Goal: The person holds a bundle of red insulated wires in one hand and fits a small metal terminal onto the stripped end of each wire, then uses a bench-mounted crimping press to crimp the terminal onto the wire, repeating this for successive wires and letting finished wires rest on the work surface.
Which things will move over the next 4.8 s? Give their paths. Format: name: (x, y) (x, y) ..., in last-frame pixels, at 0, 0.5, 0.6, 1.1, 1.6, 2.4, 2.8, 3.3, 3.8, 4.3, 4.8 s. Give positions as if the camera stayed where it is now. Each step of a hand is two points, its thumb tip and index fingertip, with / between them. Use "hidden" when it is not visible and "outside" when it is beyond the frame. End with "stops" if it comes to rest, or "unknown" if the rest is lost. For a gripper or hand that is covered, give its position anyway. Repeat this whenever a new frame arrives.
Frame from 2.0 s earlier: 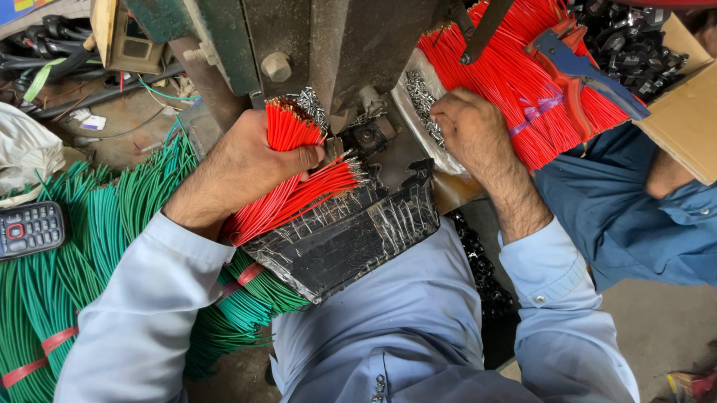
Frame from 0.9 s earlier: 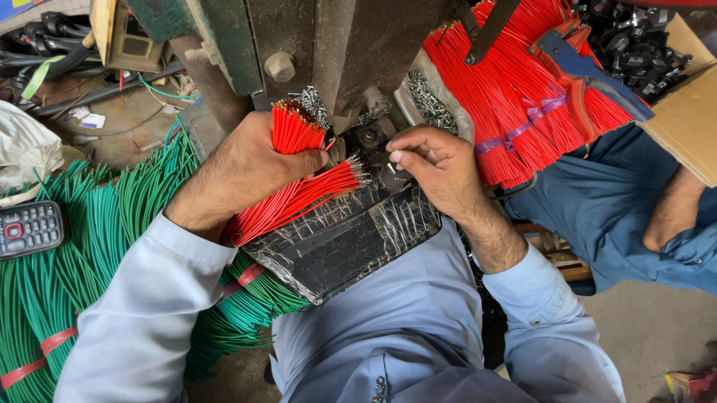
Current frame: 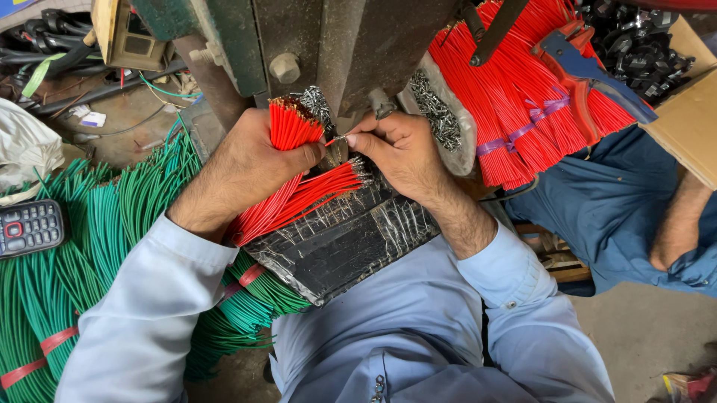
small metal terminal: hidden hidden hidden (395, 170) (392, 160) (340, 138) (341, 139) hidden hidden hidden hidden
left hand: (318, 148)/(318, 146) (321, 152)/(315, 151) (321, 150)/(315, 149) (324, 154)/(320, 151) (326, 157)/(325, 153) (321, 149)/(319, 145) (319, 149)/(317, 149) (325, 155)/(324, 144) (324, 158)/(322, 150) (328, 164)/(324, 156) (329, 162)/(323, 160)
right hand: (352, 139)/(349, 135) (353, 139)/(353, 137) (352, 140)/(351, 135) (401, 159)/(396, 149) (399, 158)/(395, 153) (352, 139)/(351, 134) (351, 146)/(348, 137) (341, 286)/(331, 273) (388, 305)/(388, 300) (481, 274)/(486, 277) (511, 275)/(496, 273)

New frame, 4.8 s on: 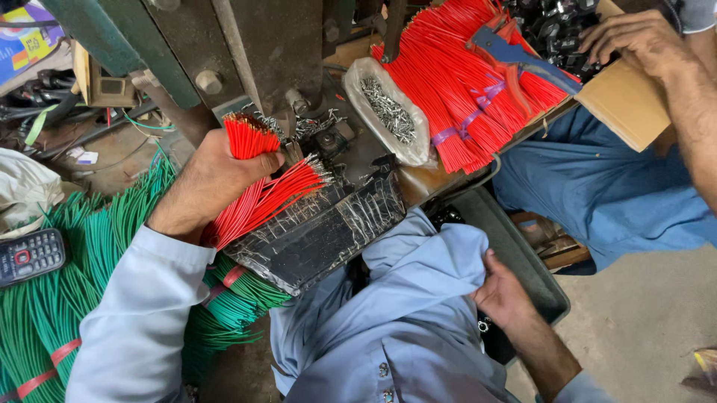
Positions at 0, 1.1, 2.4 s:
right hand: (486, 252)/(473, 253) (361, 342)/(345, 337) (442, 266)/(440, 251)

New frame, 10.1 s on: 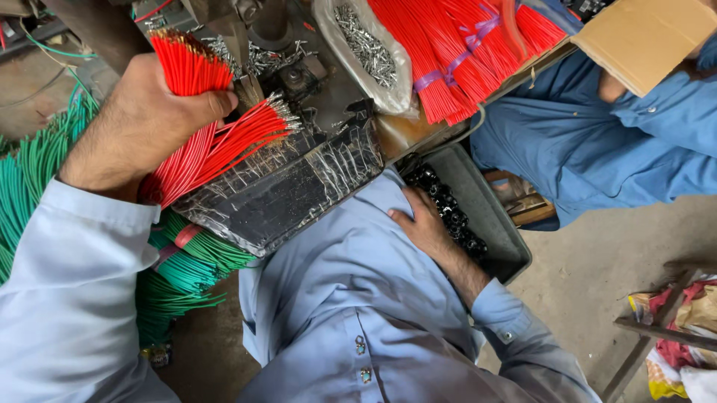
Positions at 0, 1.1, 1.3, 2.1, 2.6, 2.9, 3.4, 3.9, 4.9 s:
right hand: (381, 206)/(394, 180) (446, 201)/(438, 202) (443, 188)/(441, 193) (410, 112)/(402, 98) (338, 195)/(319, 175) (298, 218)/(274, 202) (270, 203)/(246, 185) (268, 204)/(246, 188) (316, 302)/(318, 286)

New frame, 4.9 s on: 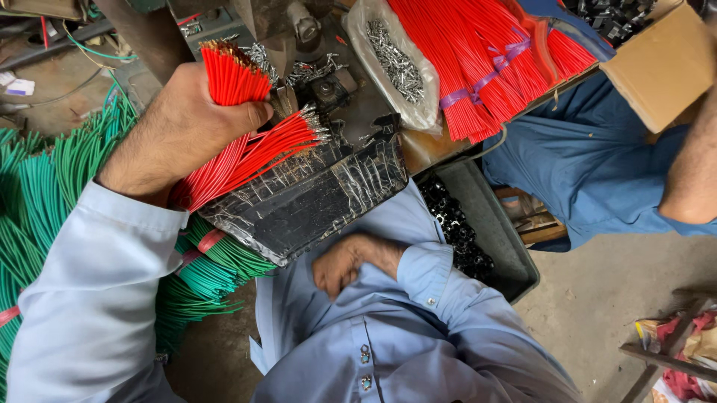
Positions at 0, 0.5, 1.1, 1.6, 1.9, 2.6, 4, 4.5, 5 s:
bundle of red wires: (235, 90) (234, 89) (222, 81) (224, 81) (227, 80) stops
small metal terminal: hidden hidden hidden hidden hidden hidden (325, 90) (295, 87) (298, 92)
left hand: (268, 107)/(260, 99) (267, 107)/(261, 100) (262, 103)/(263, 94) (262, 104)/(262, 92) (265, 98)/(262, 83) (266, 97)/(267, 94) (268, 95)/(269, 96) (264, 97)/(264, 97) (262, 98)/(262, 97)
right hand: (327, 314)/(329, 298) (267, 279)/(269, 325) (253, 268)/(257, 330) (329, 319)/(319, 302) (414, 97)/(397, 79) (407, 64)/(396, 58) (344, 93)/(333, 85) (307, 90)/(305, 84) (305, 88)/(304, 84)

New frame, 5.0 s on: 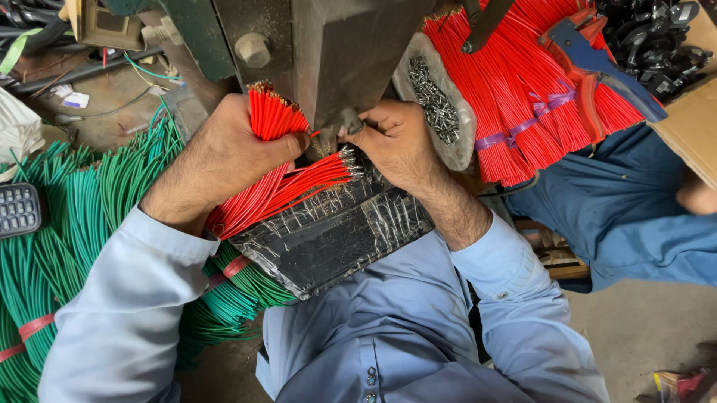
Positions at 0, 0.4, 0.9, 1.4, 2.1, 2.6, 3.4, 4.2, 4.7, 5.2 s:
small metal terminal: (334, 132) (345, 149) hidden hidden hidden hidden hidden hidden hidden hidden
small metal terminal: hidden hidden hidden (390, 163) (378, 142) (329, 128) (329, 127) hidden hidden hidden
small metal terminal: hidden hidden hidden hidden hidden hidden hidden (386, 161) (340, 125) (330, 127)
left hand: (300, 142)/(300, 140) (312, 151)/(307, 147) (308, 145)/(312, 138) (307, 148)/(310, 140) (308, 142)/(305, 135) (307, 138)/(307, 130) (309, 140)/(310, 130) (314, 144)/(311, 140) (311, 139)/(310, 138) (308, 138)/(309, 135)
right hand: (341, 129)/(340, 124) (365, 146)/(357, 137) (407, 172)/(397, 161) (402, 168)/(401, 159) (388, 142)/(385, 134) (345, 128)/(343, 124) (340, 128)/(339, 125) (391, 161)/(389, 152) (357, 128)/(354, 118) (343, 127)/(343, 124)

